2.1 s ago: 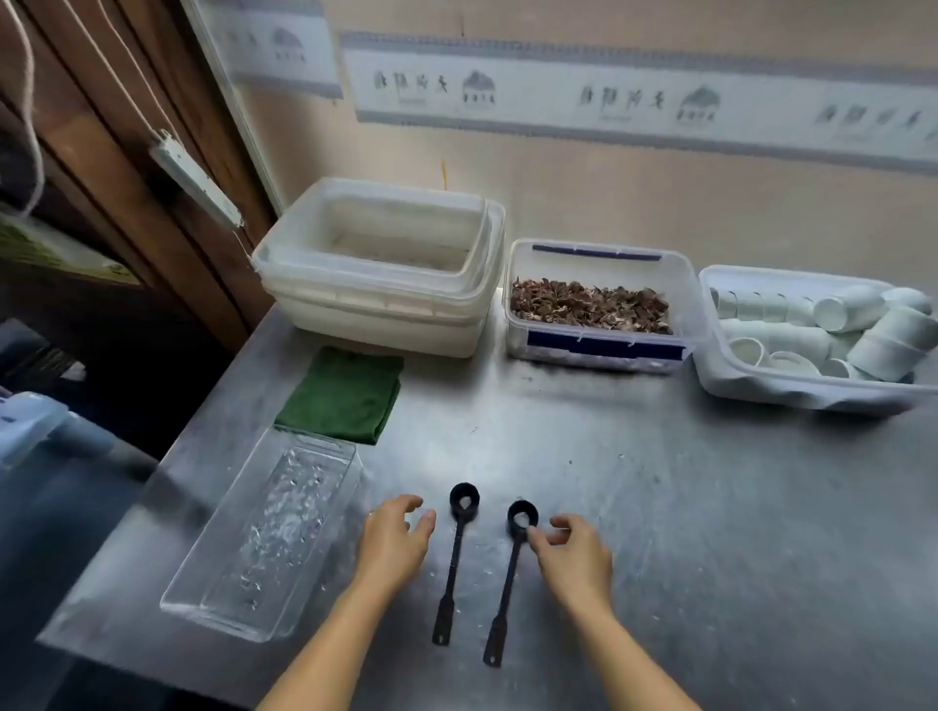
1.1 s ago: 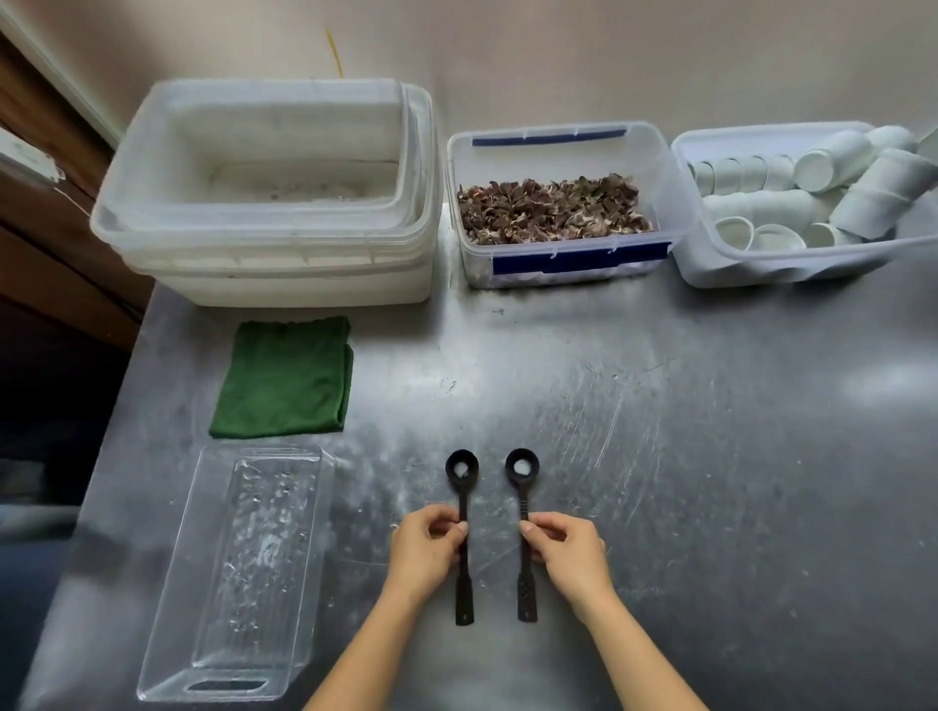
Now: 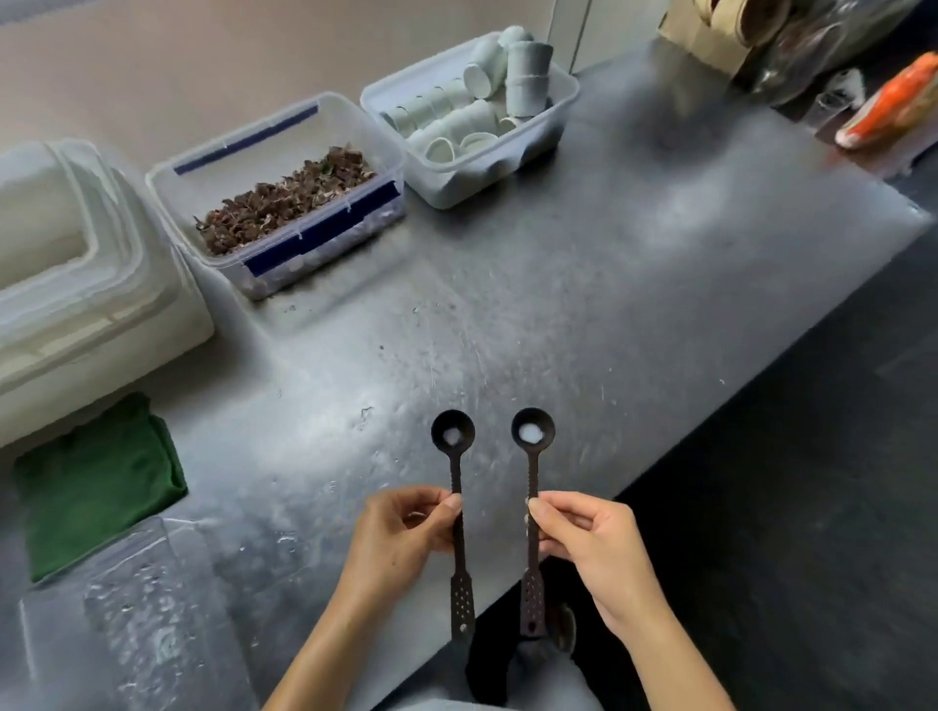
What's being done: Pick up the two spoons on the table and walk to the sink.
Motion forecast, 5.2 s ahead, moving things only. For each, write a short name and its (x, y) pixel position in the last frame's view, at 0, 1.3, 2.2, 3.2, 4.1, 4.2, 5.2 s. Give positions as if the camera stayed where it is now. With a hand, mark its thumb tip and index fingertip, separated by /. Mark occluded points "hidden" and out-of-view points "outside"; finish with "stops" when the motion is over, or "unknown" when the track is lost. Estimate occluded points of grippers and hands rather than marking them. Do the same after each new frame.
dark long-handled measuring spoon: (457, 523) outside outside hidden hidden hidden hidden
dark long-handled measuring spoon: (532, 522) outside outside hidden hidden hidden hidden
left hand: (457, 499)/(461, 513) outside outside outside unknown
right hand: (532, 504)/(524, 499) outside outside unknown

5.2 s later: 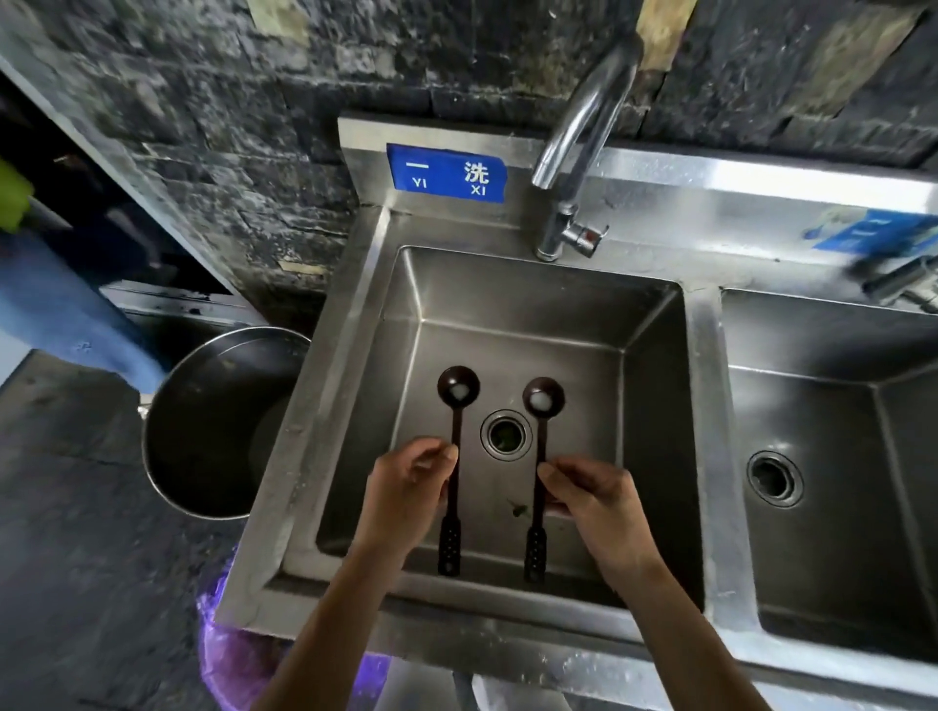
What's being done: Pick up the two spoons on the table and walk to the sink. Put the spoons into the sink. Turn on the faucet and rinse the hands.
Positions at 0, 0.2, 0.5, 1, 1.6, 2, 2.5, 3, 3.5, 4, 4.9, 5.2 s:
dark long-handled measuring spoon: (453, 471) (430, 417) (421, 389) (423, 371) (427, 359) stops
dark long-handled measuring spoon: (539, 479) (514, 433) (491, 402) (472, 382) (457, 374) (457, 371) (452, 366) (453, 365) (455, 346) (458, 327) stops
left hand: (453, 453)/(459, 458) (431, 395)/(436, 398) (418, 371)/(423, 376) (427, 366)/(427, 361) (427, 353)/(423, 347) (431, 356)/(428, 357) (430, 368)/(426, 360) (436, 359)/(431, 356) (465, 289)/(467, 287) (529, 217)/(526, 202) (552, 247)/(554, 219) (550, 248)/(555, 218)
right hand: (544, 473)/(534, 468) (518, 428)/(511, 428) (496, 399)/(489, 401) (476, 378)/(470, 382) (459, 370)/(457, 375) (459, 366)/(457, 369) (456, 362)/(455, 364) (457, 356)/(457, 362) (488, 307)/(496, 310) (576, 213)/(574, 226) (602, 222)/(585, 232) (601, 226)/(587, 237)

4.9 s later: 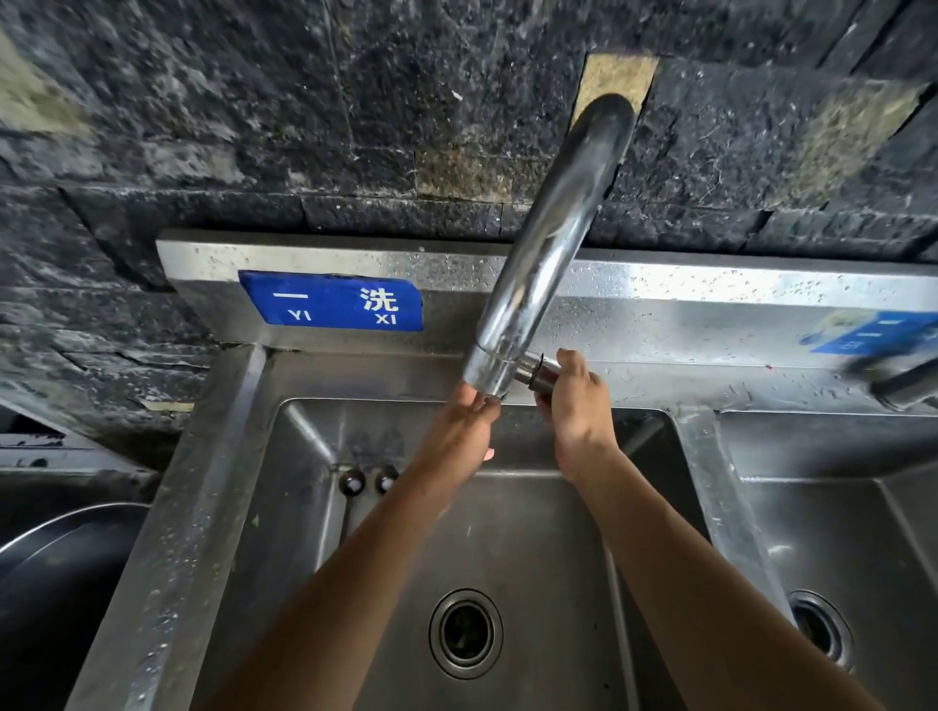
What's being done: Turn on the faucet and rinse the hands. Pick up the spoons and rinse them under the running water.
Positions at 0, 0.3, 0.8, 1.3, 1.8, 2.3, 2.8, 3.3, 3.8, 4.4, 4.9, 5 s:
dark long-handled measuring spoon: (384, 488) (384, 488) (384, 488) (384, 488) (382, 534) (383, 547) (364, 563) (354, 648) outside outside outside outside
left hand: (497, 399)/(494, 356) (495, 400)/(495, 354) (488, 398)/(480, 362) (374, 537)/(375, 520) (370, 546)/(374, 531) (365, 549)/(378, 541) (365, 542)/(378, 546) (359, 627)/(377, 612) (335, 709)/(358, 703) (343, 708)/(363, 675) outside/(362, 692) outside/(372, 705)
right hand: (562, 359)/(540, 372) (560, 361)/(543, 379) (562, 335)/(546, 358) (434, 516)/(424, 526) (379, 543)/(380, 546) (380, 557)/(380, 554) (353, 587)/(350, 578) (347, 687)/(323, 660) outside outside outside outside

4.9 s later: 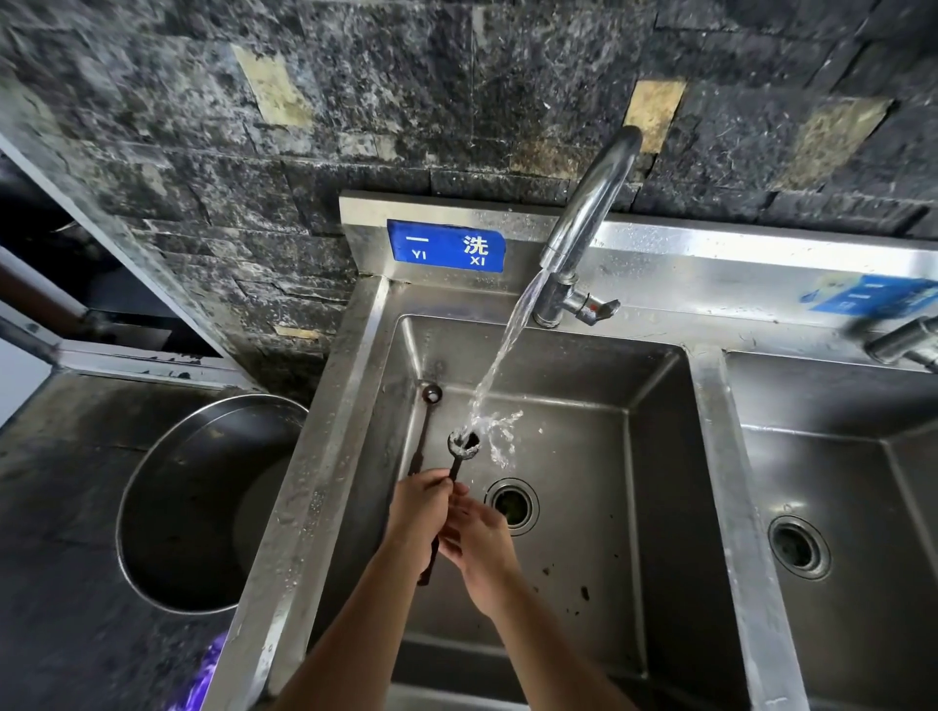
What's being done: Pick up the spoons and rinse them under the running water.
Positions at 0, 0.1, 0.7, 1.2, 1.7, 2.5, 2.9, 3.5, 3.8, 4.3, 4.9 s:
dark long-handled measuring spoon: (444, 507) (445, 507) (448, 503) (448, 503) (450, 498) (457, 429) (475, 395) (479, 405) (468, 456) (459, 500) (452, 483)
left hand: (445, 487)/(459, 473) (447, 487)/(465, 480) (449, 485)/(469, 483) (454, 484)/(460, 469) (464, 479)/(459, 459) (450, 420)/(466, 405) (469, 388)/(490, 375) (486, 389)/(491, 385) (481, 427)/(483, 417) (469, 457)/(466, 468) (466, 442)/(480, 451)
right hand: (443, 513)/(426, 501) (445, 514)/(430, 501) (446, 508)/(431, 497) (444, 499)/(427, 492) (445, 502)/(421, 501) (453, 437)/(437, 432) (477, 409)/(462, 401) (475, 413)/(457, 408) (464, 464)/(444, 454) (459, 507)/(439, 520) (437, 481)/(430, 489)

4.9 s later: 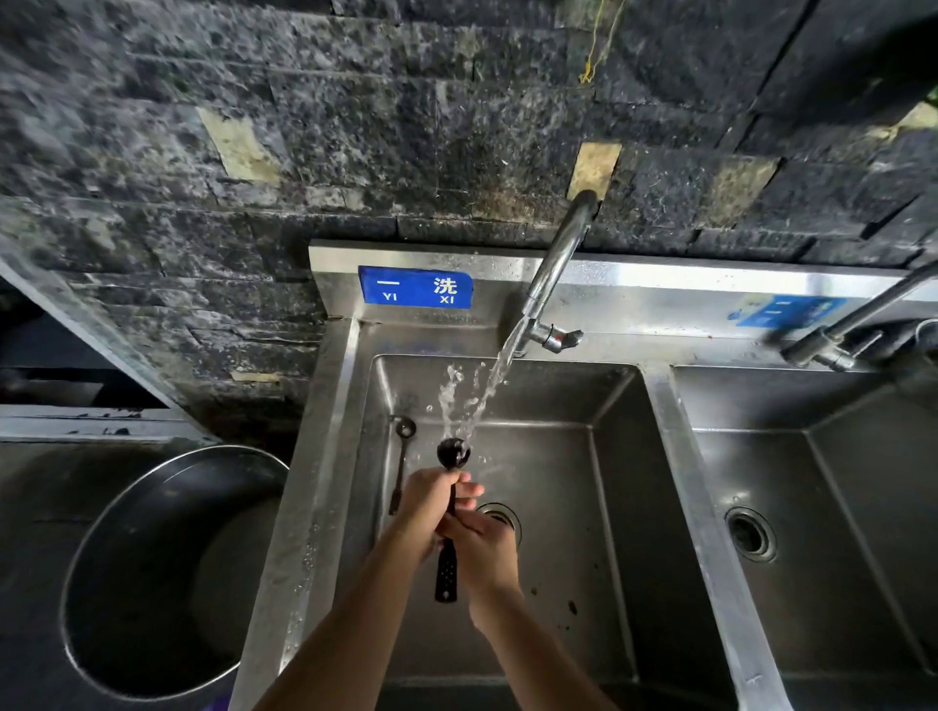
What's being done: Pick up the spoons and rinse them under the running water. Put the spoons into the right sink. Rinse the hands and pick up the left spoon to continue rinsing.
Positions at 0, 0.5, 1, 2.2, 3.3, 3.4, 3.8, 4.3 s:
dark long-handled measuring spoon: (450, 519) (470, 516) (590, 491) (773, 440) (668, 476) (668, 477) (674, 473) (750, 489)
left hand: (457, 476)/(472, 484) (471, 475)/(485, 478) (579, 469)/(594, 470) (766, 441)/(775, 438) (668, 462)/(667, 476) (669, 462)/(667, 477) (679, 455)/(675, 472) (750, 409)/(755, 419)
right hand: (436, 519)/(430, 528) (464, 513)/(451, 524) (589, 501)/(582, 482) (757, 441)/(745, 440) (666, 474)/(665, 483) (667, 477)/(666, 484) (673, 471)/(676, 479) (747, 417)/(747, 402)

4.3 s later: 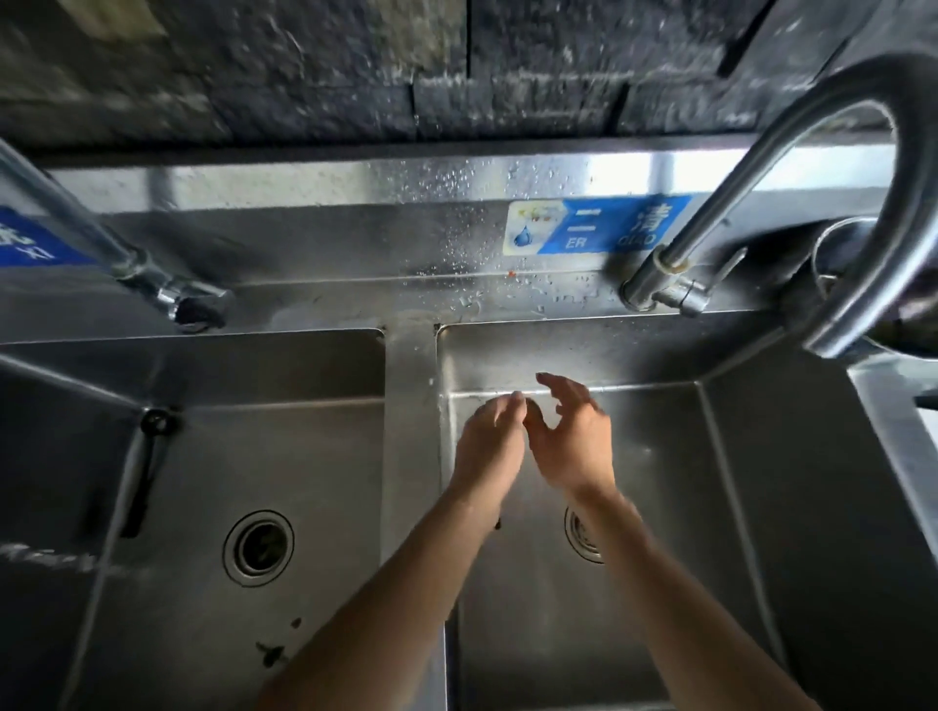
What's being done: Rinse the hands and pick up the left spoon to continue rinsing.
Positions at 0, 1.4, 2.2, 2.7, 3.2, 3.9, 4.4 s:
dark long-handled measuring spoon: (145, 472) (142, 476) (181, 476) (181, 481) (143, 515) (71, 613) (56, 622)
left hand: (520, 394)/(535, 405) (82, 482)/(109, 483) (122, 481)/(145, 471) (107, 487)/(134, 474) (63, 515)/(81, 513) outside outside
right hand: (527, 401)/(538, 375) (103, 470)/(101, 489) (135, 470)/(146, 467) (135, 477)/(145, 472) (74, 516)/(65, 515) outside outside

